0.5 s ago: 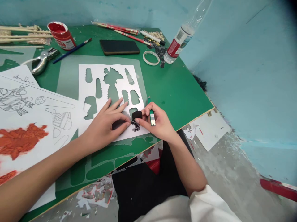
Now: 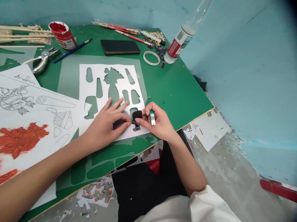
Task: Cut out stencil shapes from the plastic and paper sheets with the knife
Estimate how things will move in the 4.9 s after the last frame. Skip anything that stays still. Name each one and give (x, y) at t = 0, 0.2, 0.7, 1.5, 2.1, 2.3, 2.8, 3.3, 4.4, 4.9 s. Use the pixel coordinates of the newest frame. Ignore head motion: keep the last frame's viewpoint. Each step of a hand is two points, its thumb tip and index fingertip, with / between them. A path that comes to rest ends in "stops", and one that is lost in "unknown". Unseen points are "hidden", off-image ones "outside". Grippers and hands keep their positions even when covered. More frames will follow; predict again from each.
white paper sheet with cut-out shapes: (111, 100) (111, 100) (111, 100) (111, 100) (111, 100) (111, 100) (111, 100) (111, 100) (112, 96) (103, 87)
green utility knife: (152, 115) (152, 115) (153, 114) (152, 115) (152, 115) (152, 114) (153, 114) (152, 115) (153, 112) (141, 86)
left hand: (130, 123)/(128, 125) (129, 123)/(128, 125) (129, 123)/(127, 125) (130, 123)/(129, 124) (130, 123)/(129, 125) (130, 123)/(129, 125) (130, 123)/(129, 124) (130, 123)/(129, 125) (123, 124)/(128, 120) (121, 112)/(123, 115)
right hand: (134, 120)/(148, 116) (134, 121)/(148, 116) (135, 119)/(149, 115) (134, 120)/(148, 116) (134, 120)/(148, 116) (134, 120)/(148, 116) (134, 120)/(149, 115) (134, 120)/(148, 116) (135, 117)/(149, 114) (120, 94)/(135, 88)

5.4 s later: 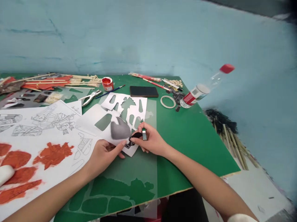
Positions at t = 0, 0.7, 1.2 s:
white paper sheet with cut-out shapes: (119, 117) (112, 120) (108, 116)
left hand: (127, 141)/(122, 149) (127, 144)/(126, 152) (127, 145)/(126, 152)

